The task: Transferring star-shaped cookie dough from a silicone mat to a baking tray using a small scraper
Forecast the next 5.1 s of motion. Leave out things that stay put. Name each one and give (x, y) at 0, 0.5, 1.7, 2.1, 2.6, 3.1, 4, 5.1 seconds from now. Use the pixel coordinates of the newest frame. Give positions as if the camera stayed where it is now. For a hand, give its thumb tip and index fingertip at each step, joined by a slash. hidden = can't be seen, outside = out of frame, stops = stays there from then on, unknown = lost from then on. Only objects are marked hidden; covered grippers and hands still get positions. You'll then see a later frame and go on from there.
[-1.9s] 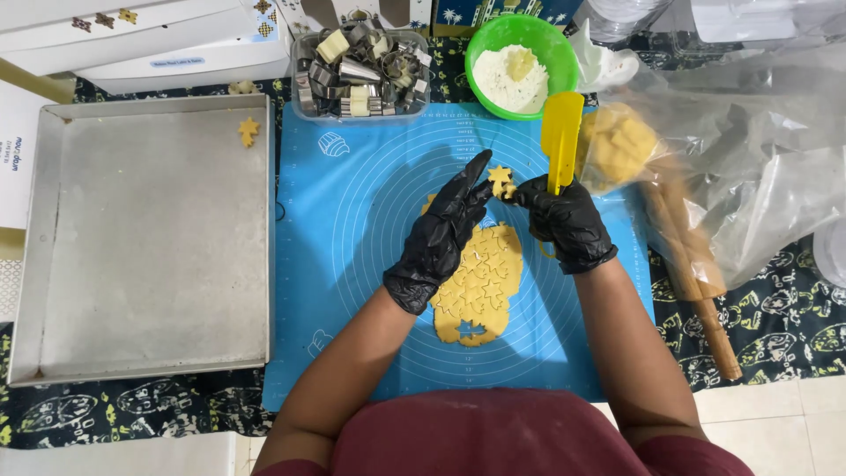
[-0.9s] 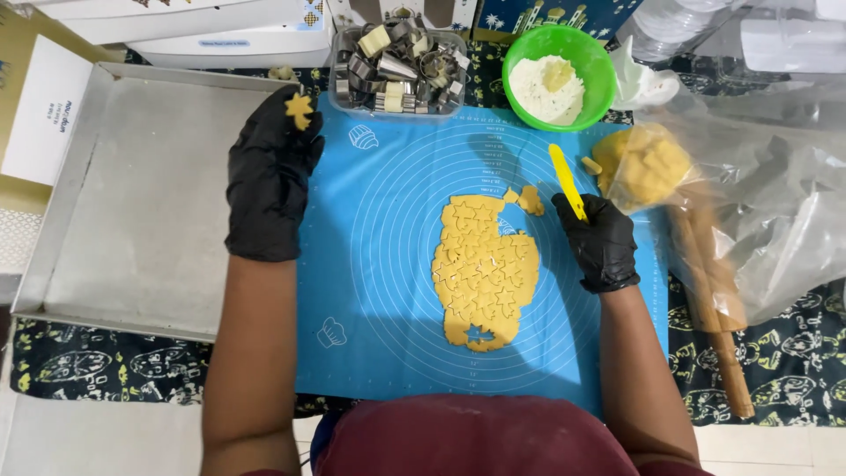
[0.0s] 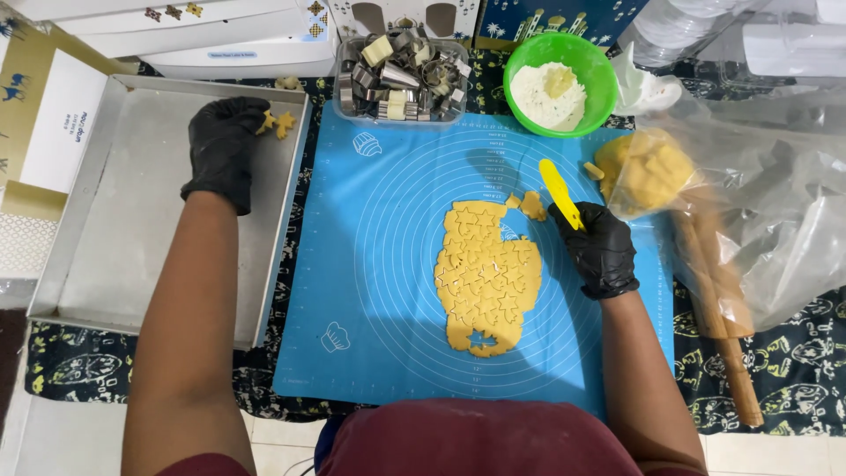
yellow plastic spatula: (568, 210) (571, 210) (572, 207) (577, 208) (574, 208) (572, 209) (602, 234) (572, 241)
star-shaped dough cookie: (268, 122) (264, 116) (246, 123) stops
left hand: (270, 108)/(265, 104) (262, 91)/(246, 98) (236, 101)/(241, 111) (301, 247)/(246, 173) (295, 243)/(277, 196) (299, 242)/(273, 195) (454, 211)/(434, 164) (465, 220)/(436, 170)
right hand: (553, 222)/(573, 210) (556, 223)/(575, 208) (559, 224)/(576, 207) (560, 225)/(580, 208) (563, 228)/(578, 207) (561, 230)/(575, 208) (588, 237)/(609, 226) (569, 253)/(589, 232)

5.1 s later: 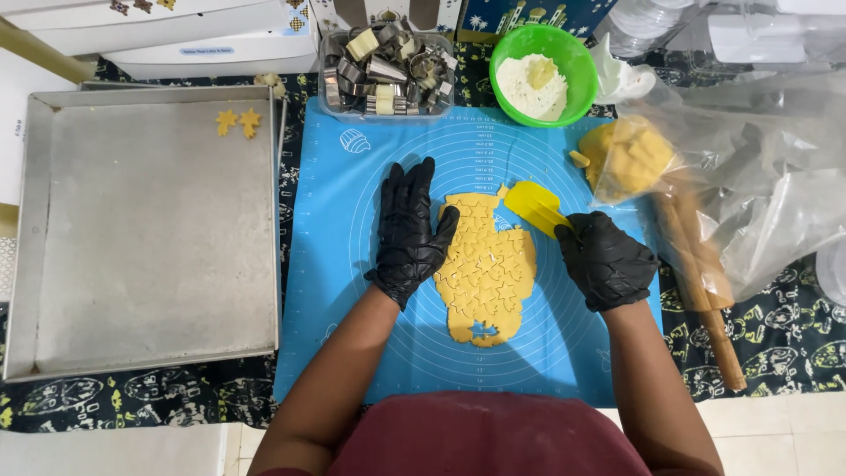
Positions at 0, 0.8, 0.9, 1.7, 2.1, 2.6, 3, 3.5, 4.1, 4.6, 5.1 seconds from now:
yellow plastic spatula: (563, 226) (591, 208) (590, 215) hidden hidden (595, 242) stops
small lump of dough scraps: (524, 195) (524, 195) (524, 195) (524, 195) (524, 197) (524, 195) (524, 193) (577, 162) (561, 160) (556, 159) (554, 164)
right hand: (561, 238)/(579, 217) (587, 212)/(606, 210) (582, 218)/(600, 213) (511, 191)/(511, 174) (527, 181)/(535, 181) (521, 209)/(510, 180) (540, 195)/(526, 183) (599, 167)/(601, 142) (557, 157)/(566, 136) (548, 161)/(553, 142) (551, 159)/(560, 147)

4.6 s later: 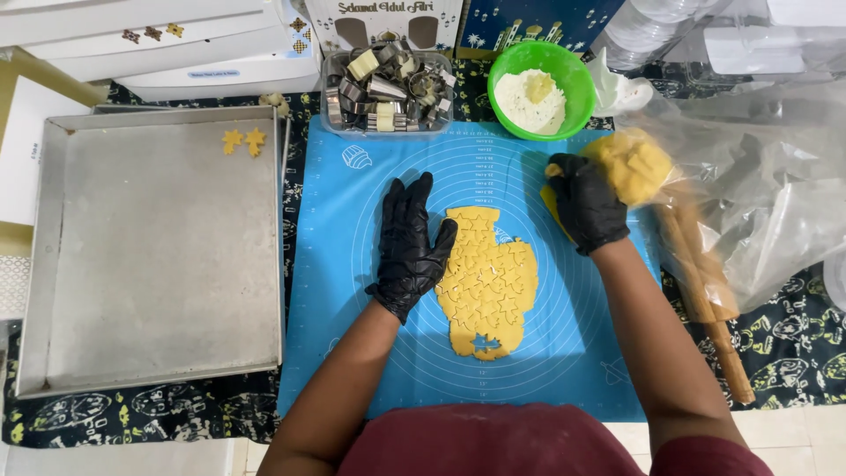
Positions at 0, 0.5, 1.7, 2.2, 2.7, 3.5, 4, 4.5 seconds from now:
right hand: (546, 172)/(550, 154) (549, 170)/(557, 159) (529, 201)/(516, 179) (553, 214)/(546, 179) (596, 281)/(623, 282) (525, 220)/(536, 197) (511, 227)/(518, 214) (511, 236)/(518, 230)

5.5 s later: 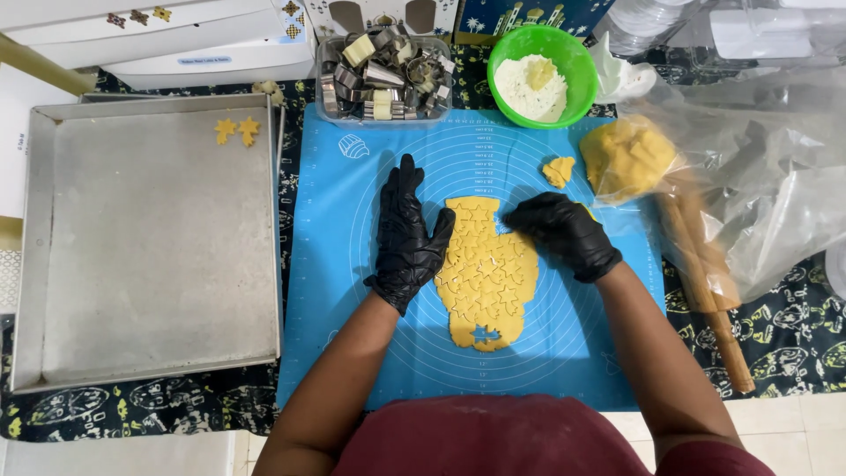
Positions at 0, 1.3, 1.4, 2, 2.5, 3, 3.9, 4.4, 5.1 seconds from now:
yellow plastic spatula: (591, 219) (591, 219) (591, 219) (591, 219) (597, 264) (566, 220) (518, 211) (507, 207) (512, 215)
left hand: (450, 213)/(417, 166) (457, 208)/(413, 169) (457, 215)/(421, 167) (444, 209)/(388, 160) (454, 211)/(398, 165) (456, 204)/(383, 158) (401, 185)/(362, 161) (432, 199)/(375, 166) (451, 212)/(378, 167)
right hand: (519, 228)/(509, 218) (524, 234)/(516, 214) (527, 234)/(515, 218) (603, 263)/(617, 234) (600, 280)/(614, 252) (581, 217)/(576, 207) (526, 215)/(531, 192) (518, 209)/(510, 194) (516, 222)/(505, 206)

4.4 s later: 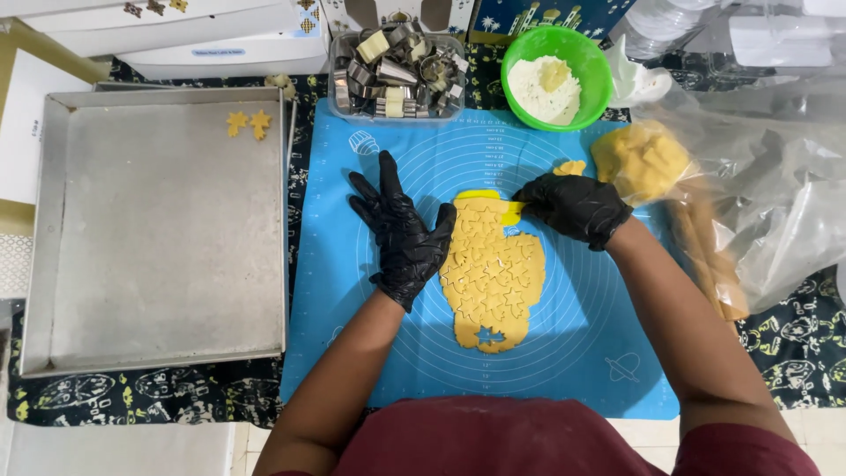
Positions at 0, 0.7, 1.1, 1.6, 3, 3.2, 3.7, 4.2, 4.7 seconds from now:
yellow plastic spatula: (518, 209) (524, 217) (522, 219) (520, 217) (517, 200) (500, 209) (479, 200) (521, 177) (510, 171)
small slab of star-cut dough: (480, 216) (480, 216) (481, 216) (480, 216) (470, 196) (455, 203) (449, 201) (453, 197) (468, 212)
narrow strip of dough: hidden hidden hidden hidden hidden hidden hidden (463, 178) (479, 193)
left hand: (441, 198)/(386, 163) (460, 212)/(389, 164) (456, 212)/(388, 164) (455, 207)/(388, 161) (440, 174)/(439, 159) (393, 182)/(445, 169) (399, 185)/(438, 171) (387, 180)/(450, 169) (400, 183)/(464, 184)
right hand: (527, 211)/(520, 195) (525, 224)/(515, 207) (529, 219)/(516, 197) (524, 215)/(513, 194) (523, 208)/(520, 181) (507, 221)/(504, 194) (504, 197)/(526, 172) (530, 184)/(535, 160) (506, 195)/(497, 167)

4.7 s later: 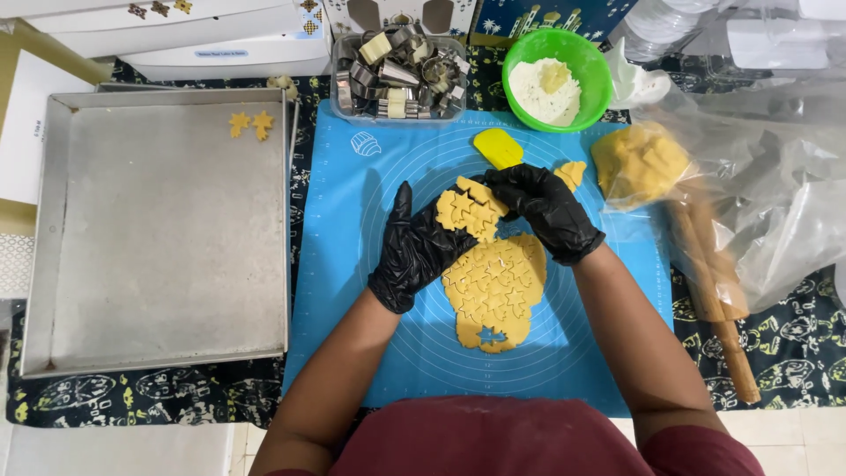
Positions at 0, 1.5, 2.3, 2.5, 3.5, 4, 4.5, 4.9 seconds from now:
small slab of star-cut dough: (469, 212) (453, 204) (447, 201) (447, 201) (441, 201) (431, 197) (435, 191) (439, 186)
narrow strip of dough: (481, 193) (559, 166) stops
star-shaped dough cookie: hidden (472, 202) (465, 196) (466, 196) (468, 196) (463, 176) (240, 103) hidden
left hand: (401, 183)/(465, 184) (385, 177)/(459, 167) (395, 172)/(457, 164) (389, 170)/(452, 164) (393, 168)/(453, 162) (384, 168)/(438, 158) (440, 198)/(433, 180) (401, 186)/(406, 167)
right hand: (508, 194)/(498, 167) (561, 172)/(564, 146) (469, 207)/(481, 183) (467, 206)/(479, 182) (460, 205)/(470, 182) (483, 180)/(470, 162) (236, 104)/(244, 97) (205, 117)/(207, 111)

